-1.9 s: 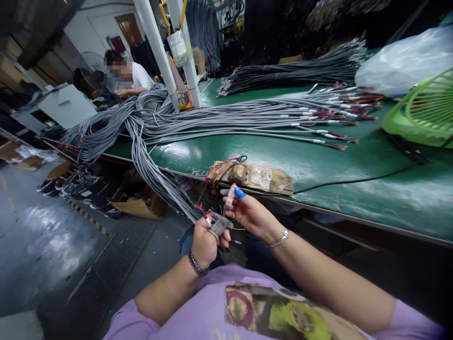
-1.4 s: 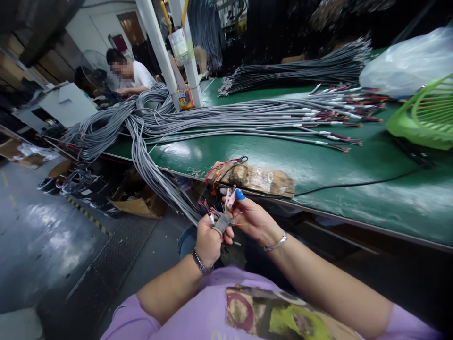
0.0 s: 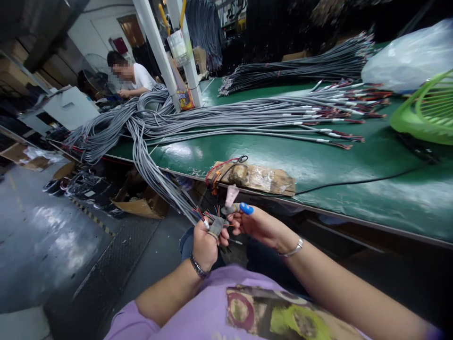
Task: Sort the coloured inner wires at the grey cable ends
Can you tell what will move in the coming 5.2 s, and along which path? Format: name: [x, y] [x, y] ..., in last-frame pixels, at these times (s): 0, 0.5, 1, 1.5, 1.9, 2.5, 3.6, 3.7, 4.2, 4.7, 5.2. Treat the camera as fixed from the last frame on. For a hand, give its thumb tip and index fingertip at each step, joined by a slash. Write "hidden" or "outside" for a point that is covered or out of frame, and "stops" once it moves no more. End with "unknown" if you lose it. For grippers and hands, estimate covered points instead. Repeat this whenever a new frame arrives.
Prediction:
bundle of grey cables with coloured inner wires: [163, 186] [164, 187] [163, 187] [165, 186] [164, 187] [164, 189] [163, 185] [163, 185] [163, 187] [164, 195] [163, 196]
left hand: [222, 217]/[221, 227] [225, 223]/[226, 233] [221, 215]/[224, 222] [225, 211]/[226, 219] [224, 217]/[225, 224] [224, 221]/[222, 223] [226, 215]/[224, 210] [226, 215]/[224, 210] [225, 219]/[223, 214] [221, 227]/[226, 221] [240, 249]/[236, 244]
right hand: [239, 205]/[231, 213] [224, 216]/[226, 222] [239, 192]/[231, 203] [235, 184]/[228, 193] [240, 185]/[229, 197] [229, 212]/[231, 218] [238, 187]/[227, 198] [237, 187]/[227, 197] [242, 188]/[230, 200] [241, 216]/[238, 216] [229, 239]/[231, 237]

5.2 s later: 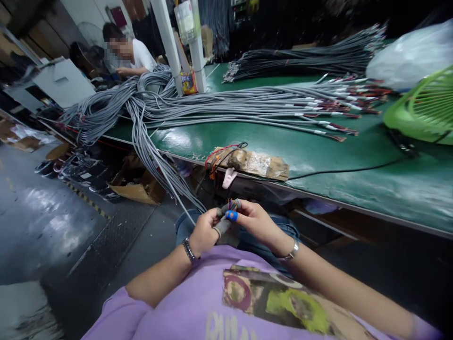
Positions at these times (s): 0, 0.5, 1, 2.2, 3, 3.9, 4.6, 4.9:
bundle of grey cables with coloured inner wires: [164, 174] [164, 170] [164, 165] stops
left hand: [235, 224]/[231, 220] [237, 220]/[230, 223] [226, 205]/[225, 212] [222, 202]/[218, 213] [228, 194]/[225, 202] [229, 194]/[226, 204] [228, 197]/[224, 206] [225, 196]/[224, 204]
right hand: [226, 214]/[227, 214] [228, 212]/[230, 212] [227, 203]/[230, 206] [239, 182]/[236, 191] [236, 166]/[226, 177] [237, 170]/[228, 182] [241, 165]/[227, 177] [233, 174]/[228, 182]

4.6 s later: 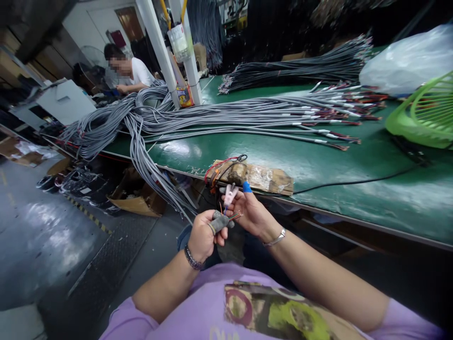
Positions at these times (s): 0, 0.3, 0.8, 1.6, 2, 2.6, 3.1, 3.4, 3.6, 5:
left hand: [230, 217]/[226, 226] [226, 215]/[226, 224] [229, 215]/[228, 222] [237, 229]/[232, 233] [235, 226]/[233, 236] [222, 220]/[223, 223] [231, 224]/[226, 232] [225, 220]/[223, 228] [223, 220]/[222, 227] [228, 219]/[223, 227]
right hand: [241, 181]/[228, 194] [233, 191]/[228, 199] [235, 183]/[226, 194] [231, 222]/[232, 223] [231, 221]/[233, 222] [232, 217]/[233, 224] [223, 220]/[226, 222] [223, 217]/[227, 221] [226, 214]/[229, 220] [232, 189]/[228, 196]

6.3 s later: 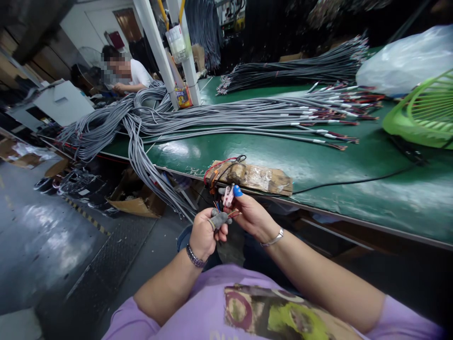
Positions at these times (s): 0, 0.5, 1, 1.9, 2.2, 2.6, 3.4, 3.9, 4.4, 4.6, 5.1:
left hand: [227, 213]/[223, 223] [226, 218]/[223, 228] [226, 214]/[224, 221] [243, 234]/[239, 235] [231, 224]/[228, 230] [232, 226]/[230, 232] [223, 218]/[222, 227] [230, 222]/[227, 230] [221, 217]/[220, 226] [224, 215]/[223, 223] [229, 213]/[227, 222]
right hand: [234, 185]/[227, 197] [232, 185]/[226, 192] [235, 185]/[225, 197] [227, 227]/[233, 232] [231, 224]/[229, 220] [226, 220]/[230, 224] [237, 194]/[230, 203] [224, 217]/[226, 218] [235, 200]/[232, 212] [237, 191]/[230, 202] [233, 181]/[227, 194]

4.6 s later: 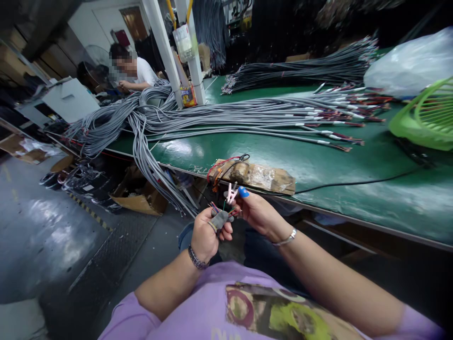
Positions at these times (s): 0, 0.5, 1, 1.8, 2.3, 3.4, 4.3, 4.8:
right hand: [240, 189]/[233, 199] [237, 180]/[231, 192] [233, 216]/[234, 219] [241, 188]/[234, 199] [243, 186]/[231, 200] [241, 184]/[232, 196] [245, 181]/[231, 193] [238, 186]/[230, 194]

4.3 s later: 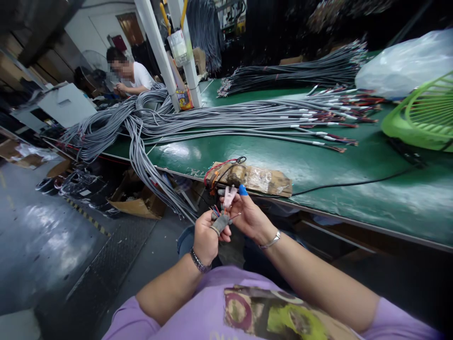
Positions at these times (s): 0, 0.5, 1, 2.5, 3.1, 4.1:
left hand: [227, 215]/[226, 221] [223, 213]/[222, 219] [225, 213]/[224, 220] [231, 227]/[228, 233] [221, 214]/[223, 220] [225, 218]/[226, 225]
right hand: [241, 183]/[228, 196] [234, 189]/[227, 197] [234, 188]/[227, 194] [224, 220]/[227, 223] [234, 191]/[227, 200] [236, 186]/[225, 198]

